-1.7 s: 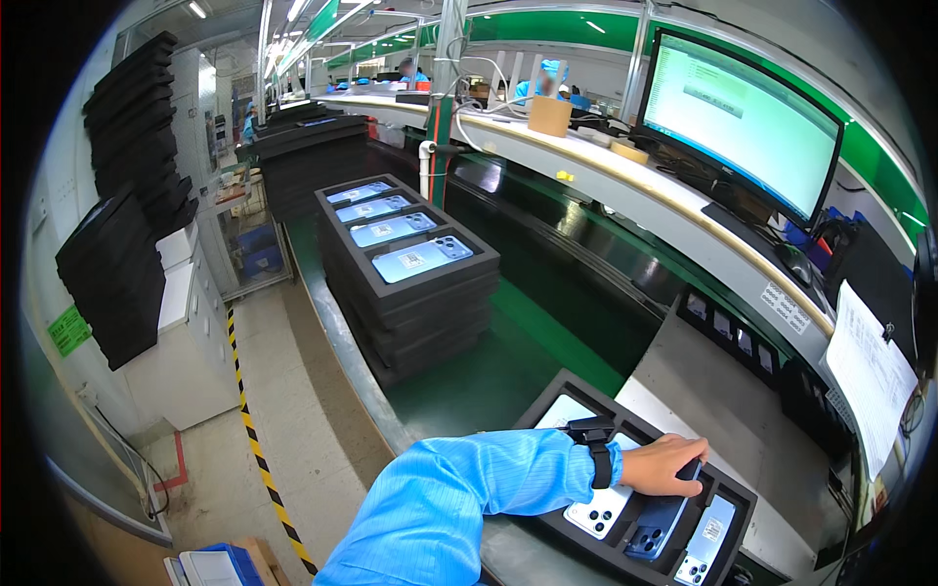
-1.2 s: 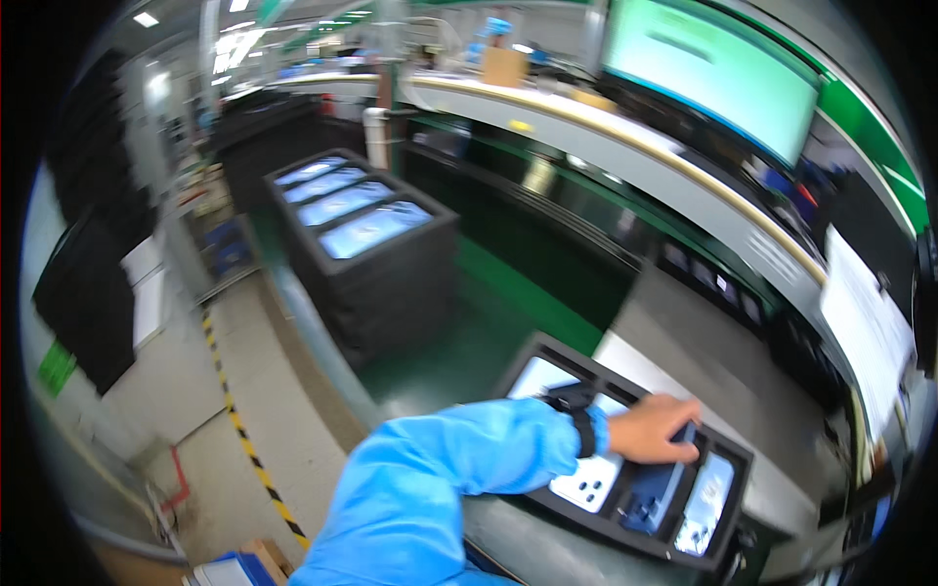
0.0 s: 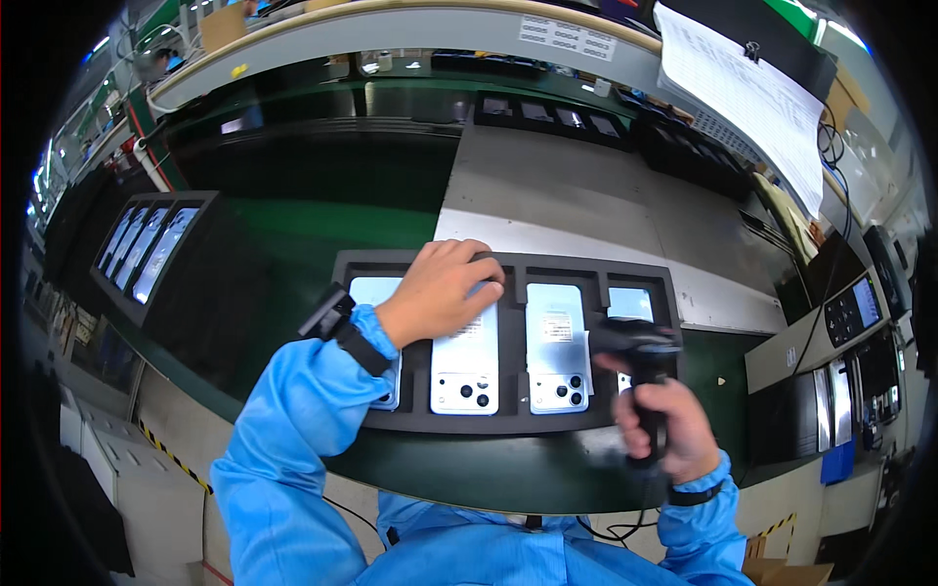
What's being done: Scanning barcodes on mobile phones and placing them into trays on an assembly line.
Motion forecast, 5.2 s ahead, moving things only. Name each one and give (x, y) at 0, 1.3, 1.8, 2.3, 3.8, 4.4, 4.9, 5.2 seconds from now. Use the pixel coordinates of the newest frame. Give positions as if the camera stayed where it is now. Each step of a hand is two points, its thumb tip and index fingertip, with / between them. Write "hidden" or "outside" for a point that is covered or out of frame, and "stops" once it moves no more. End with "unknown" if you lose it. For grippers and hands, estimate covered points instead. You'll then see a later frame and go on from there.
black barcode scanner: (640, 374) (692, 374) (697, 377) (693, 375) (701, 387) (701, 387) (701, 387) (709, 377)
light blue smartphone: (465, 356) (460, 346) (461, 345) (456, 346) (445, 345) (443, 344) (456, 350) (463, 348)
white barcode label: hidden hidden hidden hidden (847, 382) (726, 346) (502, 362) (502, 362)
left hand: (494, 293)/(495, 280) (482, 288)/(477, 274) (478, 288)/(474, 275) (469, 286)/(466, 273) (453, 273)/(450, 267) (456, 274)/(451, 267) (488, 284)/(482, 278) (490, 292)/(491, 276)
right hand: (643, 388)/(610, 364) (688, 384)/(691, 387) (688, 385)/(690, 389) (683, 384)/(685, 389) (840, 371)/(829, 366) (701, 372)/(683, 379) (560, 370)/(570, 375) (708, 386)/(733, 369)

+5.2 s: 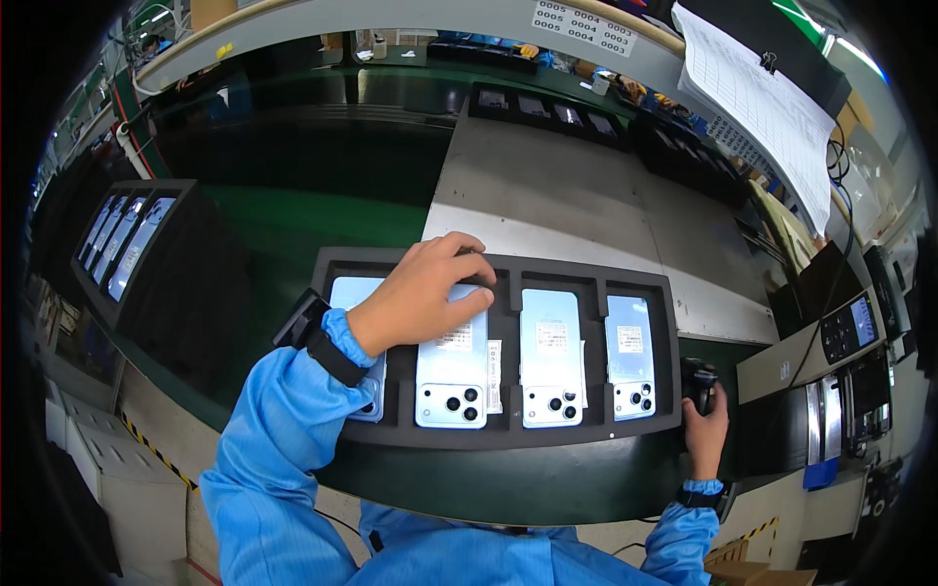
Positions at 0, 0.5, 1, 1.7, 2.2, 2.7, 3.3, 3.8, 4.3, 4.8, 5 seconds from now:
black barcode scanner: (699, 390) (572, 346) (436, 377) (687, 392) (685, 383) (681, 374) (690, 381) (699, 389) stops
light blue smartphone: (359, 344) (348, 358) (356, 358) (359, 352) (341, 343) (333, 338) (325, 338) (316, 332) (321, 334) (324, 340) (337, 338)
left hand: (481, 300)/(482, 282) (348, 279)/(369, 273) (363, 301)/(374, 275) (384, 344)/(387, 266) (347, 333)/(347, 250) (337, 321)/(332, 256) (323, 317)/(325, 255) (318, 301)/(311, 243) (325, 310)/(325, 252) (339, 318)/(343, 257) (345, 320)/(353, 257)
right hand: (699, 399)/(724, 382) (581, 356)/(542, 338) (422, 417)/(417, 387) (677, 409)/(685, 396) (675, 395)/(678, 393) (669, 388)/(671, 389) unknown

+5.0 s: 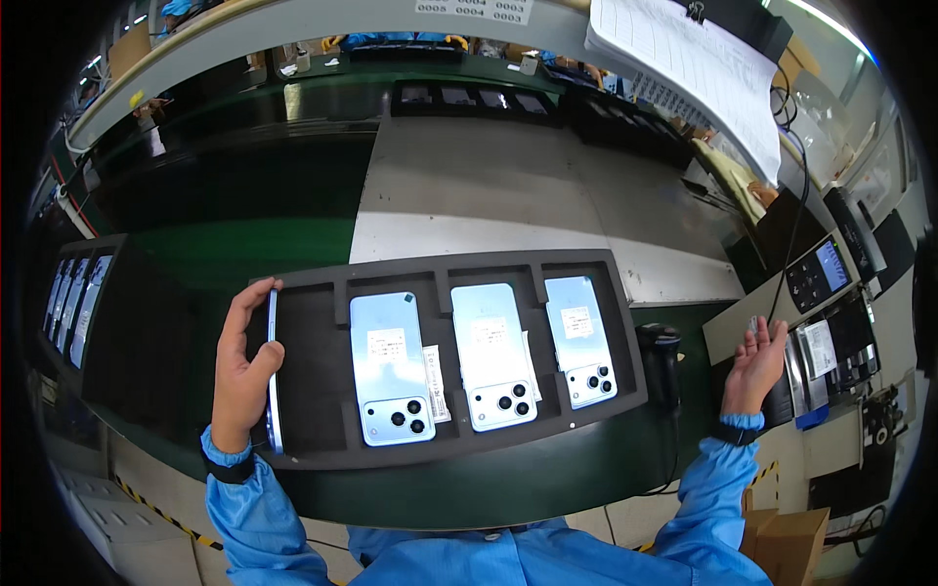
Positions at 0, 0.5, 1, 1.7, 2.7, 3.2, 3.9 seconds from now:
black barcode scanner: (663, 356) (663, 356) (663, 356) (663, 356) (650, 353) (646, 352) (635, 363)
black foam phone tray: (447, 362) (447, 362) (447, 362) (447, 362) (457, 188) stops
light blue smartphone: (273, 369) (280, 370) (286, 368) (314, 366) (366, 185) stops
white barcode label: (818, 347) (817, 348) (724, 318) (324, 404) hidden hidden hidden
left hand: (273, 351)/(271, 284) (275, 351)/(273, 286) (281, 344)/(267, 276) (300, 359)/(274, 294) (224, 441)/(218, 413) (527, 257)/(531, 237) (571, 306)/(574, 286)
right hand: (781, 324)/(768, 316) (809, 326)/(791, 322) (712, 333)/(691, 332) (462, 435)/(469, 409) (510, 216)/(507, 203) (640, 380)/(654, 360) (625, 375)/(618, 360)

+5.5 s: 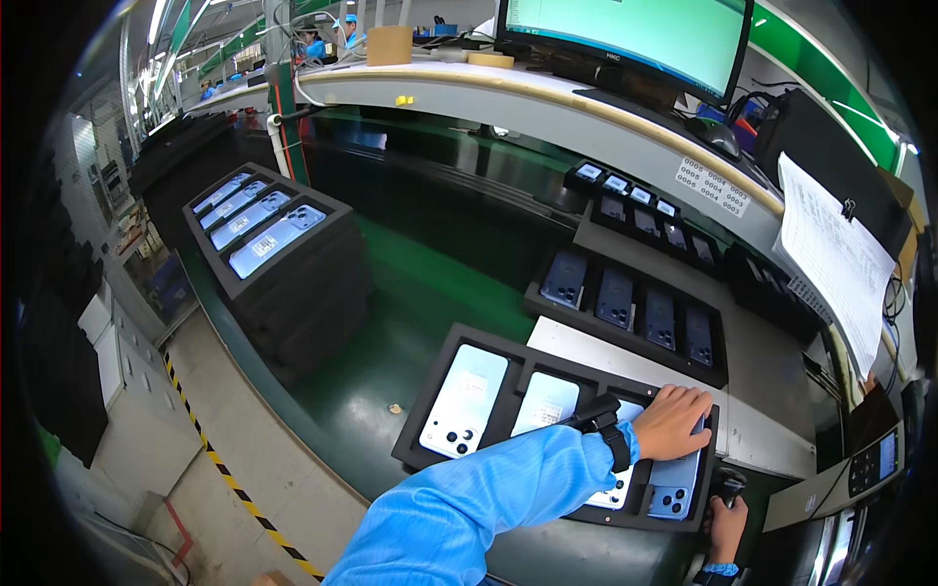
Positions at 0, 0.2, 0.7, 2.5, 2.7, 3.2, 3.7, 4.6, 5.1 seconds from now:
black barcode scanner: (727, 492) (730, 493) (724, 491) (722, 491) (722, 491) (722, 497) (661, 480) (739, 509) (730, 506)
white barcode label: hidden hidden hidden (800, 520) (700, 482) (688, 480) stops
left hand: (702, 434)/(699, 413) (705, 435)/(702, 414) (708, 436)/(707, 409) (707, 435)/(704, 411) (703, 433)/(699, 407) (682, 445)/(695, 419) (627, 418)/(642, 396) (653, 428)/(650, 401) (632, 421)/(635, 396)
right hand: (715, 501)/(717, 503) (718, 501)/(720, 505) (719, 501)/(722, 506) (794, 525)/(783, 533) (689, 509)/(686, 525) (710, 514)/(733, 501) (648, 494)/(632, 488) (728, 514)/(730, 515) (660, 564)/(619, 554)

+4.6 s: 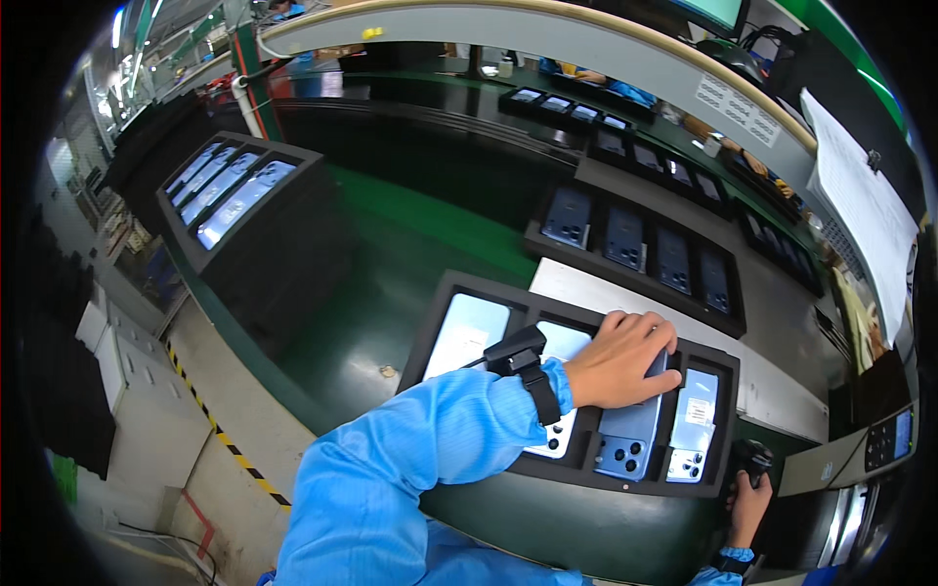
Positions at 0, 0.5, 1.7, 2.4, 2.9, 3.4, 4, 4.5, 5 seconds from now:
black barcode scanner: (752, 466) (747, 466) (747, 466) (747, 466) (747, 466) (747, 466) (747, 466) (761, 460) (596, 425)
white barcode label: hidden hidden hidden hidden (866, 495) hidden hidden (646, 440) hidden
left hand: (668, 379)/(664, 349) (645, 371)/(647, 343) (649, 370)/(650, 342) (655, 371)/(652, 344) (663, 370)/(659, 345) (668, 375)/(664, 348) (654, 379)/(658, 349) (602, 350)/(595, 332) (583, 335)/(587, 328)
right hand: (742, 471)/(743, 472) (683, 545)/(638, 532) outside (805, 478)/(810, 461) (863, 473)/(861, 468) (810, 517)/(812, 518) (708, 458)/(707, 458) (753, 467)/(757, 452) (573, 440)/(563, 435)

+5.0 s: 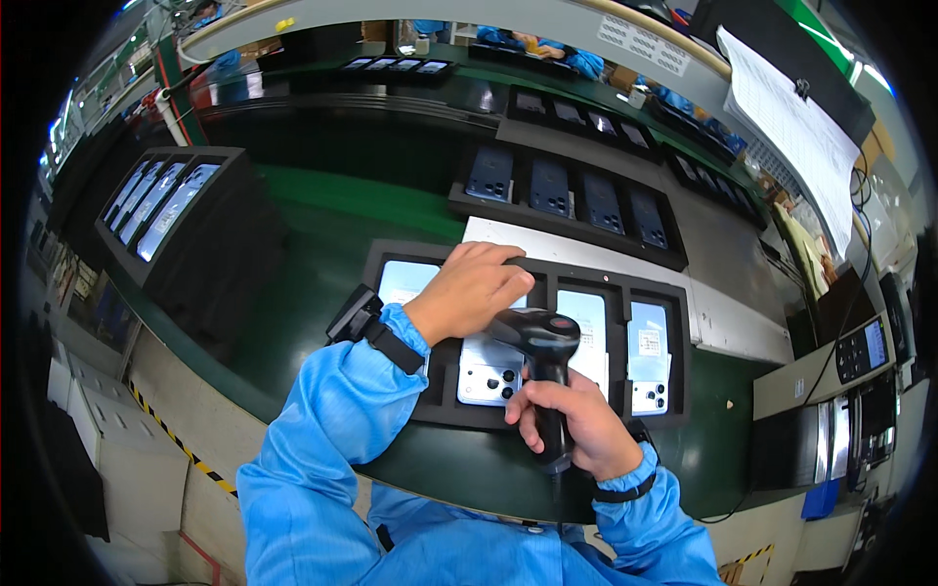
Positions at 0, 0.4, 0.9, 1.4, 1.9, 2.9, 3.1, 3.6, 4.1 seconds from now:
black barcode scanner: (544, 366) (696, 393) (718, 387) (715, 386) (713, 384) (714, 395) stops
left hand: (522, 286)/(526, 280) (537, 300)/(531, 293) (530, 288)/(520, 274) (523, 291)/(518, 278) (515, 293)/(511, 279) (514, 293)/(508, 276) (525, 290)/(515, 269) stops
right hand: (528, 389)/(517, 386) (691, 402)/(692, 395) (705, 392)/(704, 398) (704, 391)/(701, 396) (701, 394)/(702, 398) (801, 408)/(808, 405) (843, 410)/(841, 403) (836, 406)/(839, 402) (838, 415)/(829, 410)

